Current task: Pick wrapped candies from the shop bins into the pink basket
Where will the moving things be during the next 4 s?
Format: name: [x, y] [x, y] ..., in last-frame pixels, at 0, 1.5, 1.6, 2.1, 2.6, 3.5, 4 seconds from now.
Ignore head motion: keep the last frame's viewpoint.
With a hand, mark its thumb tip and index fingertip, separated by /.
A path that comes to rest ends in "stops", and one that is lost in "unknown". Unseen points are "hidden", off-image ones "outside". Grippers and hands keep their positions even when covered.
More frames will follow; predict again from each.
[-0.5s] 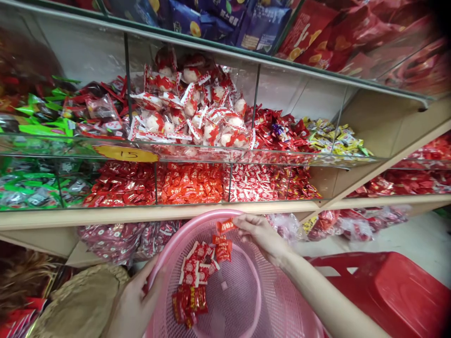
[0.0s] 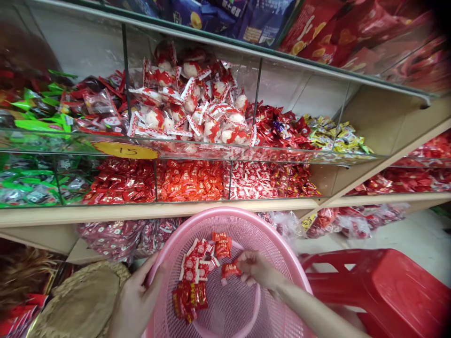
orange wrapped candy: [230, 269] [222, 260] stops
right hand: [234, 262]/[238, 267] [226, 212]/[224, 218] [220, 194]/[217, 197] [215, 179]/[211, 180] [214, 181]/[211, 180] [221, 222]/[222, 204] [227, 226]/[226, 218]

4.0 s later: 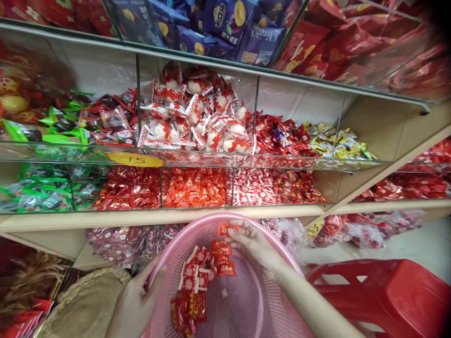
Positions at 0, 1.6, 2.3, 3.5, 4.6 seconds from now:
orange wrapped candy: [228, 229] [215, 240] stops
right hand: [230, 232]/[229, 224] [224, 230]/[223, 234] unknown

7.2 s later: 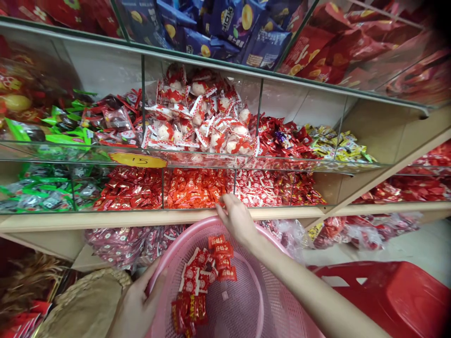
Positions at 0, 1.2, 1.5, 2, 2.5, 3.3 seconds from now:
orange wrapped candy: hidden [223, 213] [224, 213] [228, 218] [233, 229] [219, 239]
right hand: [220, 206]/[219, 205] [229, 207]/[229, 212] [233, 205]/[229, 210] [233, 217]/[235, 218] [237, 228]/[237, 222] [229, 238]/[227, 235]

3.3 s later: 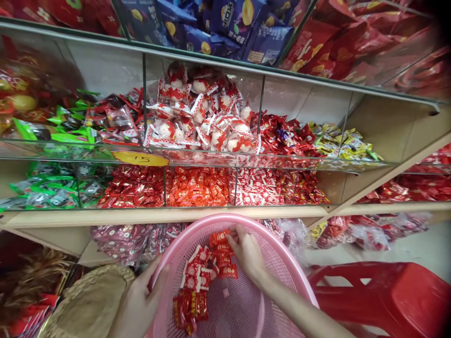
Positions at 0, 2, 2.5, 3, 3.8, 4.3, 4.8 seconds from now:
pink plastic mesh basket: [232, 287] [187, 326] [164, 309] [141, 293] [136, 297] [146, 290] [141, 302]
orange wrapped candy: [228, 271] [181, 306] [154, 300] [126, 295] [125, 297] [127, 295] [128, 296]
orange wrapped candy: [221, 237] [163, 270] [134, 273] [100, 276] [94, 283] stops
left hand: [166, 271]/[164, 256] outside unknown

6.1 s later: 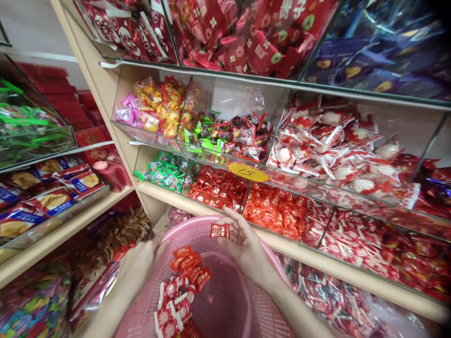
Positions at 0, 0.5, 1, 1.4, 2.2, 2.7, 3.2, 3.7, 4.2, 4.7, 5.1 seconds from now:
dark red foil candy: [220, 230] [220, 232] [214, 255] [208, 256] [212, 256] [213, 256] [212, 258] hidden hidden hidden hidden
dark red foil candy: hidden hidden hidden hidden hidden [214, 214] [210, 244] [208, 254] stops
right hand: [221, 240]/[223, 211] [217, 239]/[216, 223] [214, 258]/[212, 253] [210, 245]/[209, 241] [213, 203]/[213, 196] [213, 222]/[215, 212] [209, 255]/[212, 246] [211, 258]/[211, 249] [214, 195]/[205, 190] [213, 197]/[207, 199] [221, 208]/[222, 205]

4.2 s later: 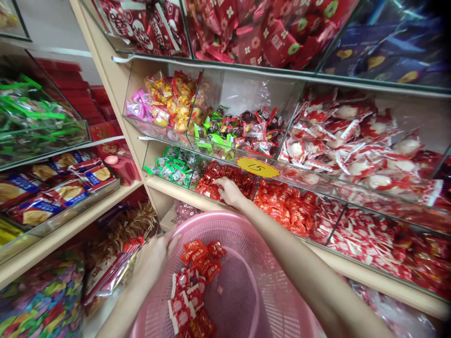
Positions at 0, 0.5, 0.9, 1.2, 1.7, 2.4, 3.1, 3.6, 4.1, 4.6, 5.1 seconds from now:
dark red foil candy: hidden hidden [225, 204] [227, 218] [226, 254] [221, 258] stops
dark red foil candy: hidden hidden hidden hidden hidden hidden hidden [224, 211] [221, 231] [222, 244] [218, 243]
right hand: [221, 190]/[212, 185] [220, 192]/[214, 193] [230, 202]/[230, 200] [235, 225]/[235, 217] [231, 257]/[232, 252] [229, 265]/[228, 266] [220, 197]/[222, 196] [230, 207]/[233, 209] [223, 222]/[225, 227] [225, 236]/[221, 243] [221, 210]/[217, 216]

